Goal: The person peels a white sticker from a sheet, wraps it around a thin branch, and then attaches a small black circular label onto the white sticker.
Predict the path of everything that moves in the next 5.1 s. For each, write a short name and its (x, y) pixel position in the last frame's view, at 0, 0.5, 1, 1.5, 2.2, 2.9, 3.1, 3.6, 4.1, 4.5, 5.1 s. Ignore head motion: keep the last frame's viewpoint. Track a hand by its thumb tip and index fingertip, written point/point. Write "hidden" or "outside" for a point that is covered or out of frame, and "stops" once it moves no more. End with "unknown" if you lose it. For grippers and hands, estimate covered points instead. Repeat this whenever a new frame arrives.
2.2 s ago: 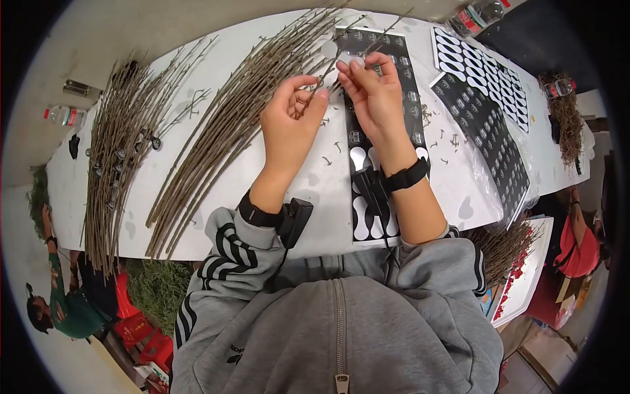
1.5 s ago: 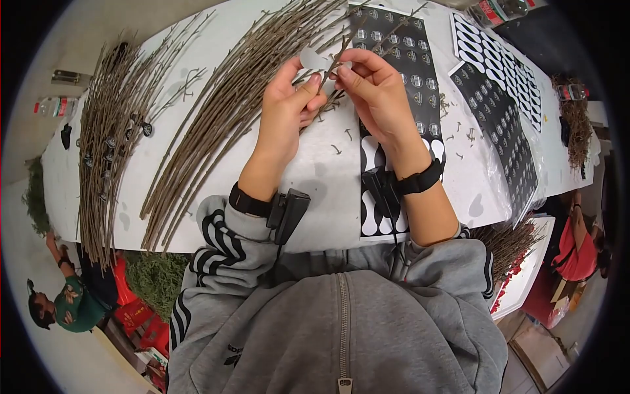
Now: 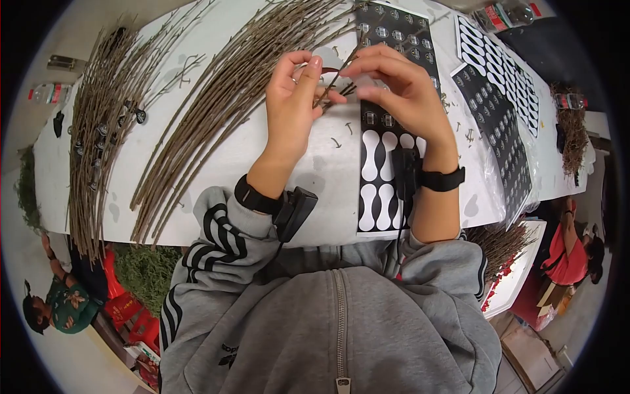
thin brown branch: (325, 93) (330, 101) (332, 97) (337, 100) (336, 99) stops
black label sticker with white back: (333, 67) (349, 76) (344, 75) (347, 74) (344, 71) (337, 69) stops
left hand: (315, 58)/(318, 60) (327, 65)/(327, 66) (325, 67)/(326, 66) (332, 73)/(338, 69) (330, 74)/(337, 70) (322, 71)/(331, 68) stops
right hand: (367, 87)/(353, 73) (382, 82)/(366, 74) (375, 79)/(359, 73) (363, 73)/(358, 64) (355, 69)/(353, 62) (353, 67)/(351, 61) (350, 67)/(350, 60) (343, 63)/(344, 57) stops

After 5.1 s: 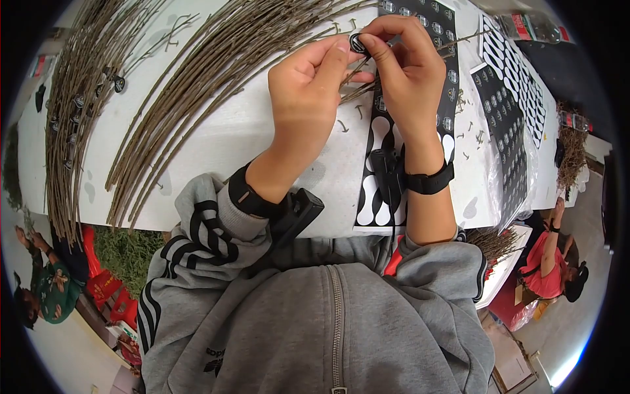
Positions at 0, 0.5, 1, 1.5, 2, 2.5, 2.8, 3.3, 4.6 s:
thin brown branch: (350, 76) (352, 76) (352, 74) (351, 75) (357, 74) (359, 66) (346, 60) (365, 60) hidden
black label sticker with white back: (358, 43) (358, 42) (354, 40) (356, 44) (353, 54) (351, 49) (335, 41) (370, 61) (105, 89)
left hand: (342, 44)/(352, 39) (344, 45)/(357, 41) (362, 53)/(362, 47) (351, 50)/(355, 48) (373, 65)/(366, 50) (368, 60)/(359, 47) (353, 45)/(353, 47) (347, 35)/(347, 23) (146, 149)/(142, 139)
right hand: (366, 37)/(368, 31) (364, 36)/(365, 30) (363, 34)/(362, 26) (362, 44)/(358, 33) (365, 45)/(362, 37) (395, 29)/(389, 13) (448, 27)/(441, 2) (408, 35)/(406, 17) (325, 83)/(307, 74)

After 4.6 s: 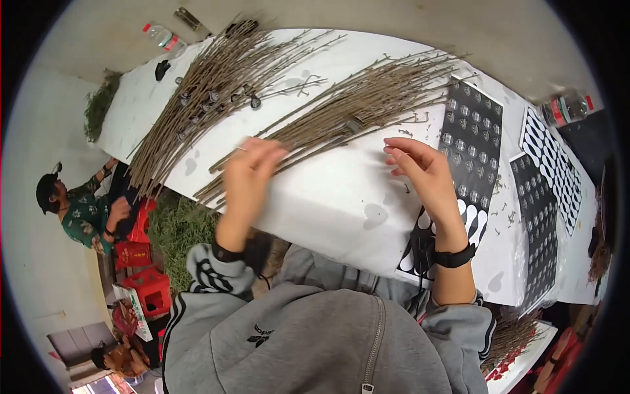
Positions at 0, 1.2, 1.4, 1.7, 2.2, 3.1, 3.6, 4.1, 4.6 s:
black label sticker with white back: hidden (458, 173) (458, 173) (458, 173) (458, 173) (452, 165) (451, 168) (468, 152) (507, 126)
left hand: (279, 152)/(278, 145) (441, 199)/(451, 164) (445, 201)/(452, 163) (446, 198)/(451, 157) (446, 195)/(451, 154) (444, 184)/(446, 145) (444, 182)/(447, 144) (441, 195)/(448, 158) (356, 139)/(353, 126)
right hand: (400, 151)/(391, 144) (455, 202)/(457, 177) (452, 193)/(455, 177) (454, 192)/(456, 181) (484, 177)/(484, 164) (456, 179)/(458, 171) (457, 178)/(457, 173) (479, 150)/(476, 146) (526, 134)/(519, 123)

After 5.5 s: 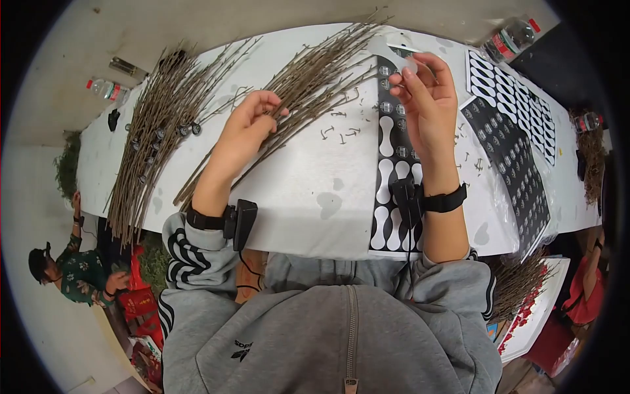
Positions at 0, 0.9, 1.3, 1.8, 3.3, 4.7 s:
black label sticker with white back: (394, 57) (400, 61) (396, 62) (380, 81) (344, 95) (353, 106)
thin brown branch: (279, 111) (345, 109) (352, 111) (347, 107) (335, 114) (345, 124)
left hand: (275, 110)/(282, 101) (338, 117)/(344, 104) (353, 98)/(349, 87) (345, 101)/(343, 87) (330, 91)/(332, 92) (352, 105)/(354, 104)
right hand: (410, 72)/(412, 56) (408, 73)/(400, 62) (405, 77)/(407, 67) (381, 88)/(377, 82) (355, 102)/(354, 93) (373, 114)/(359, 107)

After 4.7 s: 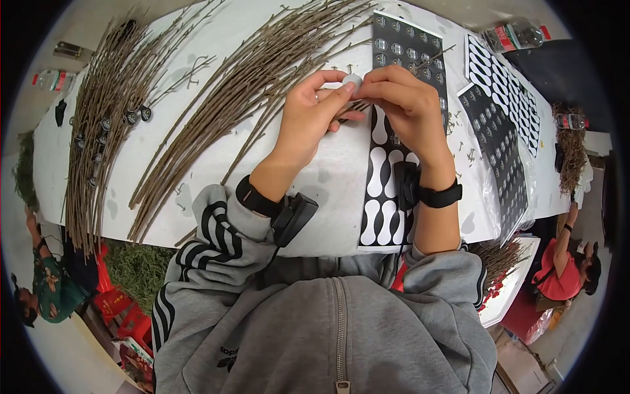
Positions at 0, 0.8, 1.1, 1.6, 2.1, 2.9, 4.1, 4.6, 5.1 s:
left hand: (352, 84)/(349, 81) (342, 81)/(348, 84) (334, 78)/(338, 80) (335, 81)/(339, 83) (338, 81)/(342, 84) (336, 79)/(340, 85) (337, 84)/(345, 84) stops
right hand: (377, 97)/(362, 88) (373, 93)/(362, 81) (375, 101)/(373, 95) (370, 93)/(367, 89) (364, 84)/(363, 80) (363, 78)/(362, 74) (359, 77)/(358, 72) (358, 76)/(357, 71) unknown

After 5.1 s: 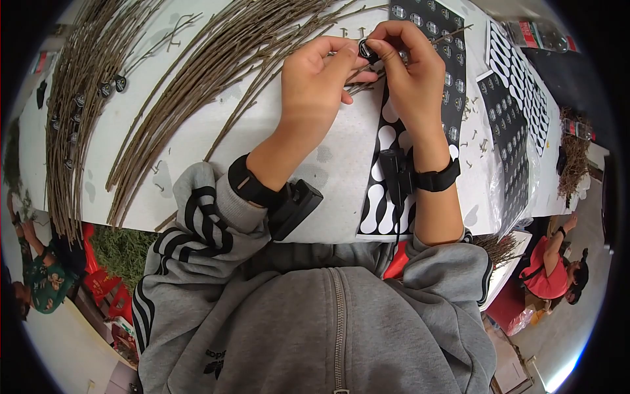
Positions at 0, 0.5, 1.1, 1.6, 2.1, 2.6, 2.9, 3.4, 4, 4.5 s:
black label sticker with white back: (366, 49) (366, 49) (366, 53) (374, 65) (375, 55) (362, 53) (360, 51) (114, 52) hidden hidden
thin brown branch: (354, 76) (355, 76) (356, 78) (360, 83) (342, 47) (339, 43) (340, 48) (90, 68) hidden hidden
left hand: (354, 47)/(359, 51) (353, 47)/(360, 52) (364, 52)/(360, 56) (366, 57)/(365, 58) (345, 56)/(350, 27) (335, 50)/(336, 31) (336, 49)/(344, 30) (96, 66)/(97, 53) (199, 87)/(198, 59) (261, 98)/(263, 67)

